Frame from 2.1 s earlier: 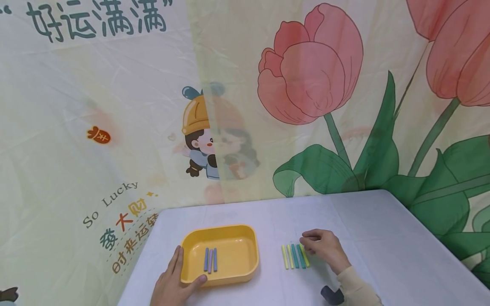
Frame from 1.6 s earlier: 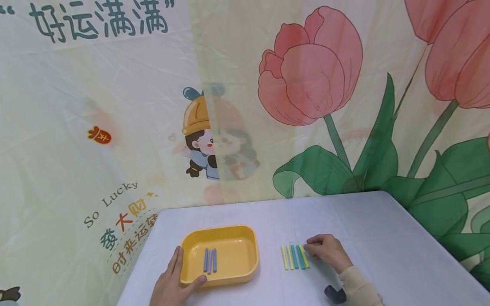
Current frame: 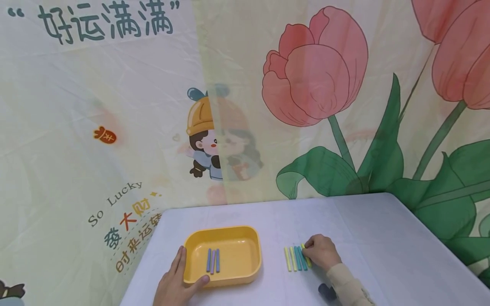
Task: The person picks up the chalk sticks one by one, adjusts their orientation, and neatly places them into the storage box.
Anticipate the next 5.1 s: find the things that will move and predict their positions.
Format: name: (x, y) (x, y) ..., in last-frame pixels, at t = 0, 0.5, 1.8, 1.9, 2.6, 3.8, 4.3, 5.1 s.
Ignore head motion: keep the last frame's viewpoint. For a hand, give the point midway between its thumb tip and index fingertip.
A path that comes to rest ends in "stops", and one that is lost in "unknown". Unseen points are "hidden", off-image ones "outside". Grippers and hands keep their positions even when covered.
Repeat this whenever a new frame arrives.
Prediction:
yellow-green chalk stick: (307, 256) (308, 255) (286, 251) (283, 252) (268, 248) (236, 242) (226, 249) (222, 257)
right hand: (305, 253) (304, 252) (285, 247) (282, 248) (267, 243) (235, 238) (224, 245) (219, 255)

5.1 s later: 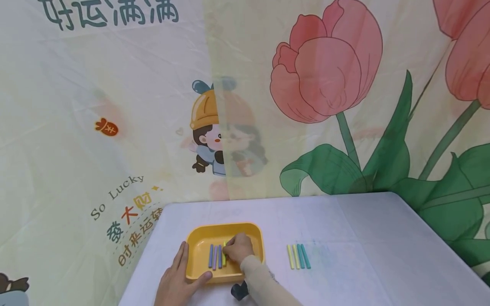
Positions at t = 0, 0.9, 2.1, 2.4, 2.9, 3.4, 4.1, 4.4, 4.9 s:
right hand: (222, 252) (222, 252) (238, 245) (243, 244) (265, 240) (290, 239) (308, 252) stops

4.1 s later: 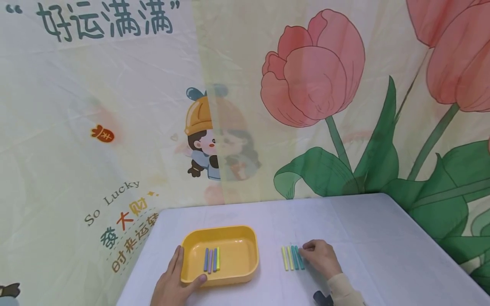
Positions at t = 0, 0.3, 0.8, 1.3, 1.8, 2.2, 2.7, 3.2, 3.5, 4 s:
teal chalk stick: (301, 258) (301, 258) (300, 257) (299, 256) (300, 255) (299, 256) (294, 253) (282, 254) (271, 254) (256, 253)
right hand: (301, 253) (299, 255) (298, 255) (298, 254) (297, 253) (297, 254) (294, 251) (281, 252) (270, 250) (254, 247)

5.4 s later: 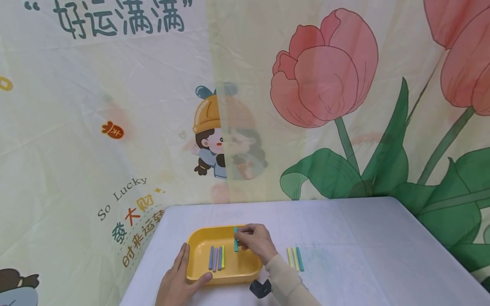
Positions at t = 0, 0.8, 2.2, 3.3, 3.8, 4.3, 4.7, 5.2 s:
teal chalk stick: (236, 239) (227, 247) (227, 256) stops
right hand: (233, 235) (225, 245) (224, 255) (233, 245) (246, 238) (268, 233) (288, 238) (303, 250)

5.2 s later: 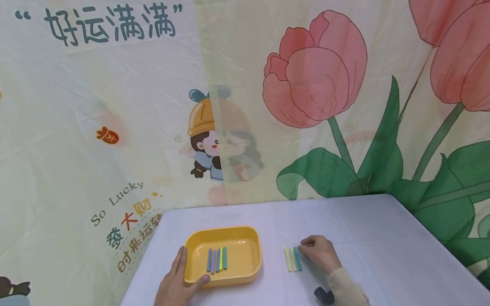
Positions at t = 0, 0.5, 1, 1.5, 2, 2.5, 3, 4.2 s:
teal chalk stick: (298, 258) (298, 258) (298, 258) (297, 256) (297, 256) (297, 255) (292, 249) (257, 242)
right hand: (300, 249) (296, 256) (297, 257) (296, 255) (296, 253) (295, 252) (290, 245) (254, 238)

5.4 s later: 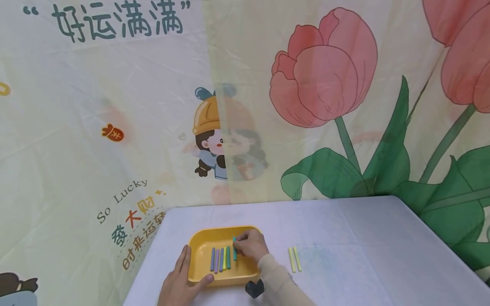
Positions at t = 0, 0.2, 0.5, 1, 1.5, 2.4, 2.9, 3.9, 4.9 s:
teal chalk stick: (235, 248) (233, 250) (231, 255) stops
right hand: (233, 245) (232, 247) (229, 251) (229, 255) (229, 248) (254, 242) (279, 245) (298, 259) (296, 258)

